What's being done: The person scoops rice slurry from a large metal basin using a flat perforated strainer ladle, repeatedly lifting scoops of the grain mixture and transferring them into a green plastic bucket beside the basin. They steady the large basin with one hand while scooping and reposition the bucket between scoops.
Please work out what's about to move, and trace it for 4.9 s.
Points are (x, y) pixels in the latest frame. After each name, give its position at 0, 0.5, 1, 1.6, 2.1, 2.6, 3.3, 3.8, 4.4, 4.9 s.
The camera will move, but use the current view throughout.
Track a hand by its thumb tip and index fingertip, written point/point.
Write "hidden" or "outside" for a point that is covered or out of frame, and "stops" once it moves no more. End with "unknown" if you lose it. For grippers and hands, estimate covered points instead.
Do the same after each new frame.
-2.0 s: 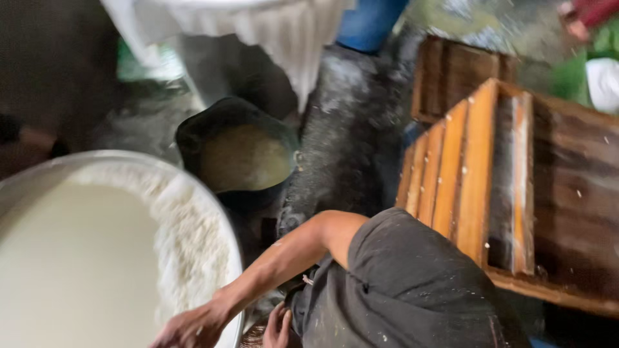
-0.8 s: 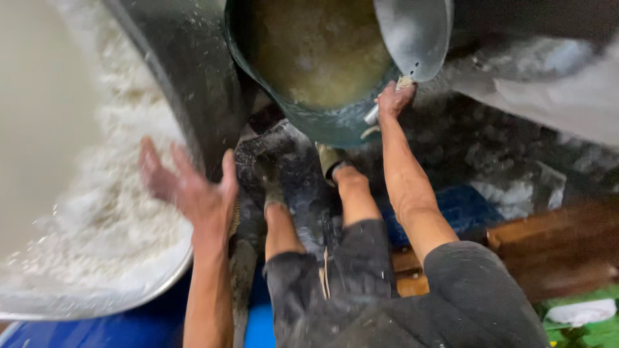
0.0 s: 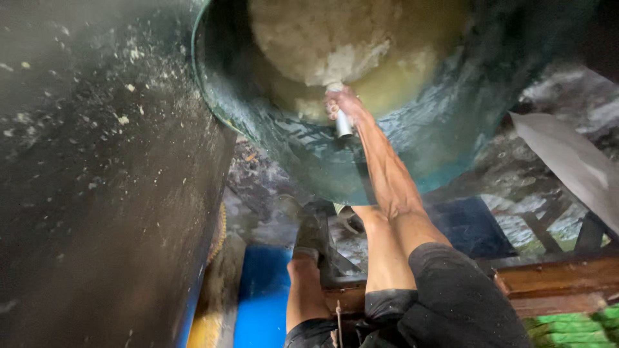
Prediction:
large round metal ladle with tube handle: (324, 29) (375, 46) (504, 223) (59, 321) outside outside (442, 53) (327, 19) (359, 36) (444, 254)
right hand: (318, 92)/(324, 90) (360, 154)/(364, 156) (455, 317)/(465, 331) outside outside outside (400, 111)/(413, 113) (299, 88)/(306, 87) (354, 159)/(355, 158) outside

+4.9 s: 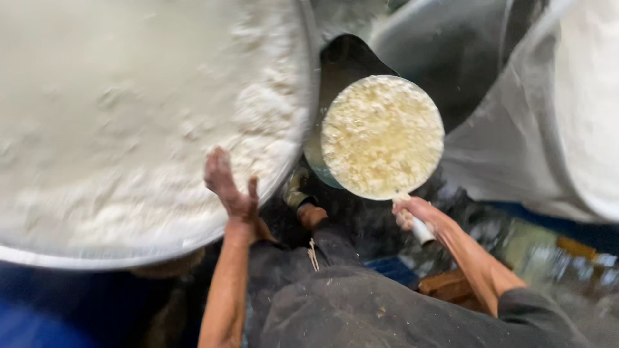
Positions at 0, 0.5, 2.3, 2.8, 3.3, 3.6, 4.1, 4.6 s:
large round metal ladle with tube handle: (382, 138) (255, 134) (369, 132) (315, 121) (325, 110) (361, 113) (375, 147) (233, 132)
left hand: (256, 176)/(223, 152) (3, 212)/outside (312, 178)/(280, 143) unknown
right hand: (395, 210)/(398, 211) (303, 214)/(306, 213) (353, 151)/(362, 152) (297, 142)/(300, 143) (317, 149)/(320, 147) (355, 165)/(359, 169) (381, 224)/(386, 222) (272, 214)/(274, 211)

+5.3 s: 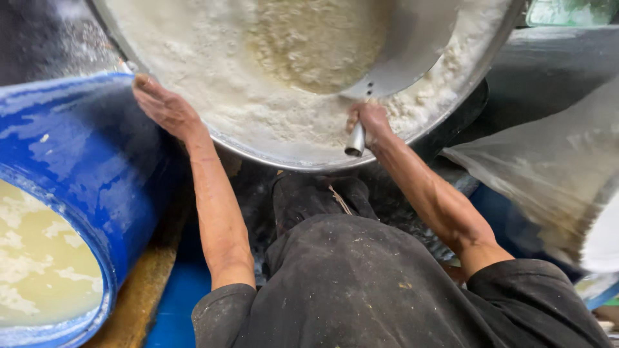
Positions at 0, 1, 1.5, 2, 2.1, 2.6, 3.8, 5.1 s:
large round metal ladle with tube handle: (372, 34) (427, 122) (404, 85) (418, 91) (428, 100) (464, 159) (334, 47) (435, 123)
left hand: (148, 77)/(125, 68) (416, 159)/(417, 117) unknown
right hand: (358, 107)/(355, 107) (407, 132)/(410, 135) (374, 96)/(376, 99) (391, 126)/(394, 127) (399, 140)/(401, 141) (430, 218)/(436, 221) (337, 130)/(346, 129) (416, 136)/(420, 140)

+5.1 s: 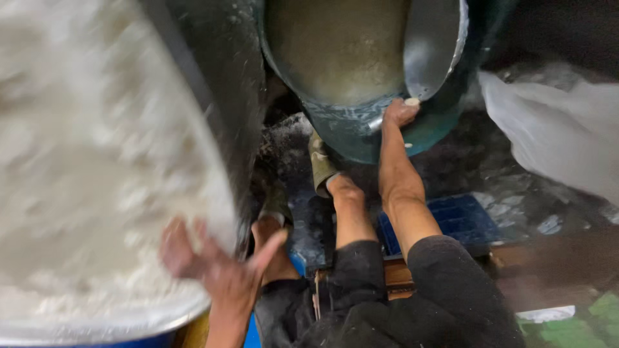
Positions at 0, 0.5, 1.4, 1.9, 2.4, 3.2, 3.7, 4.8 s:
large round metal ladle with tube handle: (434, 41) (341, 28) (411, 65) (418, 168) (108, 203) outside outside outside
right hand: (408, 86)/(420, 86) (317, 64)/(315, 66) (402, 172)/(407, 173) (430, 287)/(436, 284) (234, 294)/(236, 290) (48, 244)/(46, 243) (124, 141)/(127, 146) (110, 221)/(108, 226)

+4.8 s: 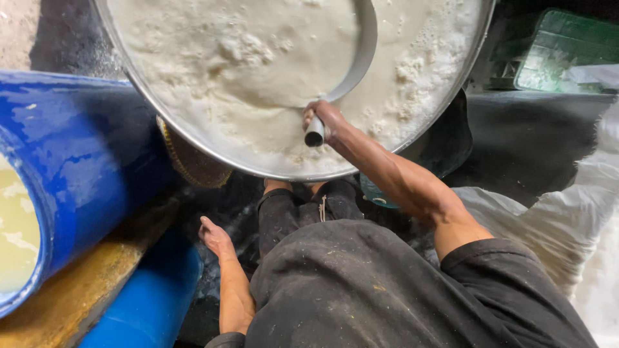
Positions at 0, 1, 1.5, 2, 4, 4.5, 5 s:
large round metal ladle with tube handle: (314, 43) (380, 105) (339, 41) (470, 56) (395, 155) (371, 126) (399, 137)
left hand: (201, 211)/(204, 216) (180, 179)/(194, 183) (187, 197)/(193, 205) (187, 166)/(200, 169) unknown
right hand: (307, 104)/(307, 105) (363, 166)/(371, 168) (319, 107)/(318, 107) (415, 124)/(416, 126) (376, 154)/(379, 155) (356, 129)/(360, 132) (373, 159)/(375, 161)

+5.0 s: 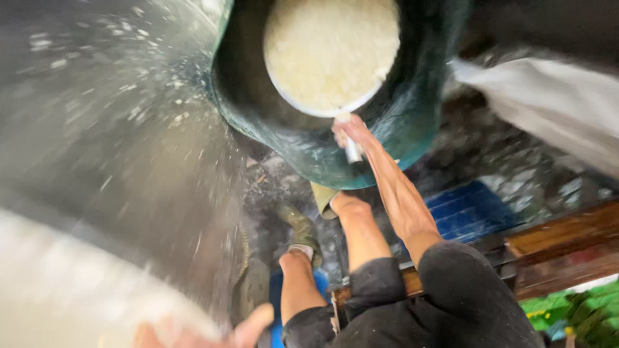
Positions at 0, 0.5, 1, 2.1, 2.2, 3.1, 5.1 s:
large round metal ladle with tube handle: (332, 50) (436, 130) (314, 224) (30, 300) (32, 282) (134, 329) (325, 42)
left hand: (267, 300)/(166, 306) (241, 333)/(156, 298) outside outside outside outside/(218, 339) unknown
right hand: (327, 122)/(332, 123) (433, 233)/(445, 237) (415, 319)/(421, 312) (135, 320)/(137, 322) (123, 298)/(121, 304) outside (305, 86)/(304, 87)

